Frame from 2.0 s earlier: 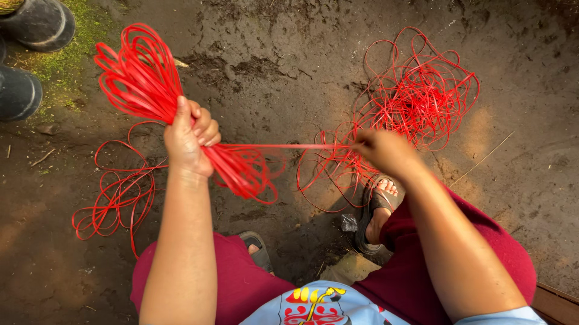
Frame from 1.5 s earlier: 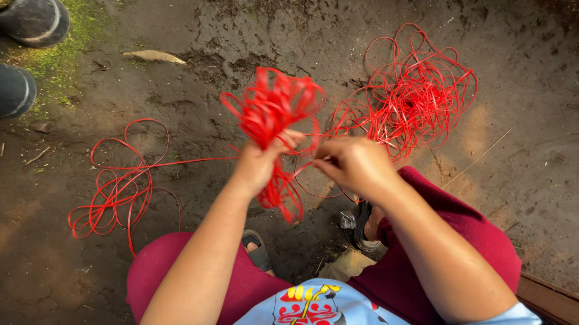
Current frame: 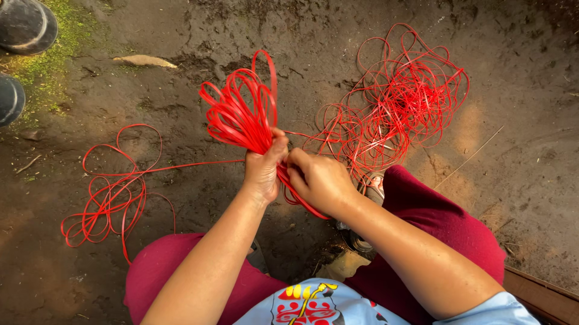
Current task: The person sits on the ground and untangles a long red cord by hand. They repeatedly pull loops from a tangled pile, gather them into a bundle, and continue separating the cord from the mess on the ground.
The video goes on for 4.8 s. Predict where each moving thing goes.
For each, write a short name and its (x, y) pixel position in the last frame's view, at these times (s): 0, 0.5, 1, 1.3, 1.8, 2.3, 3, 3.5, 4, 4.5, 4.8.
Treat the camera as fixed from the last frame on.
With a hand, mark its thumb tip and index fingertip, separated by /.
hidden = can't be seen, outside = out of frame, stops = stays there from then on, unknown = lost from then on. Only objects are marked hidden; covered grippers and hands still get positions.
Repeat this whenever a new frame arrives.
looped bundle of red cord: (261, 140) (197, 131) (178, 119) (273, 141) (254, 142) (252, 143) (252, 141) (177, 126) (262, 134) (275, 146) (249, 147)
left hand: (275, 133)/(278, 135) (189, 105)/(203, 123) (189, 103)/(196, 112) (286, 138)/(293, 144) (266, 131)/(265, 150) (249, 139)/(267, 134) (260, 123)/(270, 142) (162, 100)/(182, 114) (269, 124)/(288, 132) (289, 141)/(285, 149) (250, 123)/(261, 139)
right hand: (290, 172)/(294, 166) (332, 137)/(332, 145) (406, 96)/(410, 98) (302, 159)/(311, 153) (444, 57)/(449, 61) (286, 163)/(292, 156) (277, 160)/(285, 162) (376, 124)/(376, 119) (312, 163)/(315, 156) (366, 94)/(378, 85) (337, 124)/(342, 120)

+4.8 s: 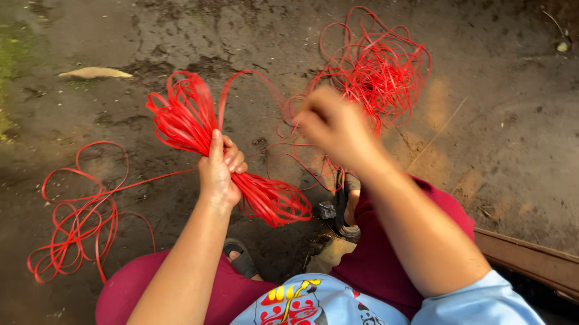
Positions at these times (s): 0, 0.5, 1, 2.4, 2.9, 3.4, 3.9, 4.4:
looped bundle of red cord: (217, 153) (208, 136) (135, 140) (249, 151) (246, 148) (250, 127) (231, 148) (210, 161)
left hand: (214, 129)/(229, 144) (216, 127)/(228, 139) (122, 118)/(144, 130) (261, 151)/(259, 150) (253, 136)/(266, 141) (252, 134)/(273, 146) (216, 123)/(224, 136) (184, 113)/(185, 128)
right hand: (301, 120)/(305, 116) (248, 168)/(257, 162) (284, 168)/(285, 171) (328, 100)/(345, 96) (297, 157)/(296, 149) (292, 161)/(290, 156) (278, 170)/(275, 171) (386, 86)/(387, 78)

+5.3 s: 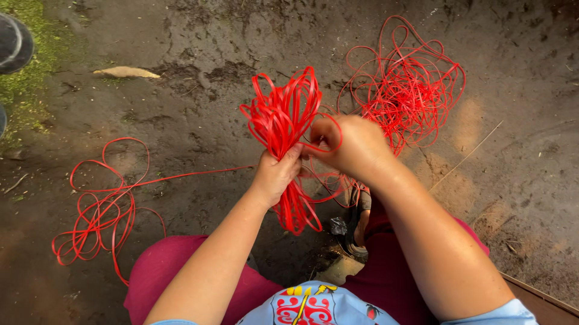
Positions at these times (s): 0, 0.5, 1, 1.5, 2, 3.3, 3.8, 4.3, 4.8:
looped bundle of red cord: (283, 146) (244, 151) (265, 162) (229, 156) (141, 146) (244, 163) (246, 160) (187, 158) (255, 157)
left hand: (300, 146)/(302, 151) (249, 133)/(253, 156) (275, 154)/(281, 152) (232, 140)/(246, 151) (136, 129)/(159, 144) (251, 145)/(253, 167) (258, 146)/(263, 160) (182, 134)/(195, 150) (267, 153)/(278, 151)
right hand: (309, 152)/(316, 139) (378, 98)/(386, 93) (275, 166)/(278, 155) (286, 176)/(286, 175) (353, 139)/(350, 140) (401, 76)/(408, 79) (272, 185)/(277, 176) (349, 153)/(346, 147) (328, 168)/(332, 161)

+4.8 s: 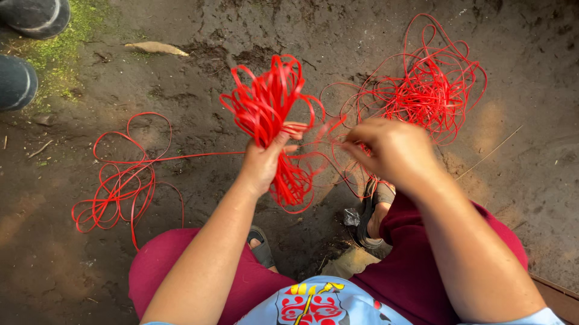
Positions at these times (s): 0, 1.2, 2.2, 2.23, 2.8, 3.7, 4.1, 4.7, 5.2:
looped bundle of red cord: (271, 134) (275, 141) (188, 119) (188, 119) (280, 137) (267, 140) (278, 143) (223, 126) (237, 118)
left hand: (285, 130)/(295, 130) (274, 128)/(290, 135) (183, 93)/(199, 111) (185, 93)/(201, 111) (292, 131)/(301, 135) (273, 122)/(278, 143) (283, 131)/(290, 134) (208, 103)/(223, 118) (246, 107)/(251, 125)
right hand: (349, 151)/(354, 143) (306, 145)/(314, 146) (394, 125)/(396, 118) (404, 115)/(409, 111) (308, 148)/(321, 152) (431, 59)/(433, 64) (287, 148)/(296, 142) (348, 139)/(348, 141) (419, 95)/(422, 86)

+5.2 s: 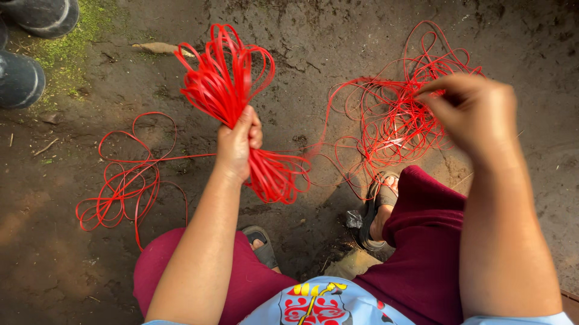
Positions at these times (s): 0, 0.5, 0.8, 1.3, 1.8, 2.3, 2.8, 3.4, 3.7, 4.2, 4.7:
looped bundle of red cord: (239, 117) (296, 142) (295, 140) (272, 138) (263, 130) (198, 119) (278, 136) (245, 125) (166, 135) (269, 139) (183, 167)
tangled heap of red cord: (414, 107) (414, 107) (414, 107) (414, 107) (414, 107) (414, 107) (414, 107) (414, 107) (414, 107) (414, 107) (490, 37)
left hand: (248, 107)/(253, 125) (306, 137)/(310, 143) (309, 140)/(310, 137) (277, 122)/(282, 133) (267, 118)/(276, 135) (198, 97)/(208, 117) (289, 127)/(302, 133) (260, 123)/(251, 135) (158, 112)/(165, 132) (279, 130)/(275, 139) (149, 142)/(164, 164)
right hand: (422, 96)/(425, 88) (320, 151)/(325, 143) (387, 90)/(400, 86) (332, 133)/(335, 130) (298, 167)/(305, 159) (431, 97)/(433, 95) (343, 147)/(351, 141) (400, 86)/(400, 77) (490, 71)/(504, 58) (396, 128)/(425, 90) (559, 4)/(564, 5)

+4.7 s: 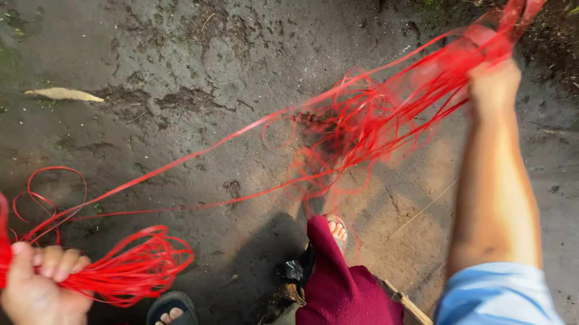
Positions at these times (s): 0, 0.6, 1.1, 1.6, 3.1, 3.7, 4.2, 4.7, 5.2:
looped bundle of red cord: (68, 269) (51, 278) outside outside (98, 263) (31, 256) (118, 253) (23, 274) outside
tangled heap of red cord: (412, 95) (527, 51) (327, 157) stops
left hand: (18, 248)/(39, 272) (51, 255)/(63, 280) outside outside/(30, 278) (94, 240)/(108, 249) (49, 242)/(56, 247) (130, 251)/(138, 253) (17, 254)/(45, 256) outside
right hand: (472, 66)/(477, 65) (469, 78)/(492, 44) (272, 185)/(280, 182) (145, 148)/(176, 134) (178, 277)/(196, 266) (263, 175)/(268, 177) (154, 285)/(163, 272) outside/(160, 324) (190, 300)/(202, 290)

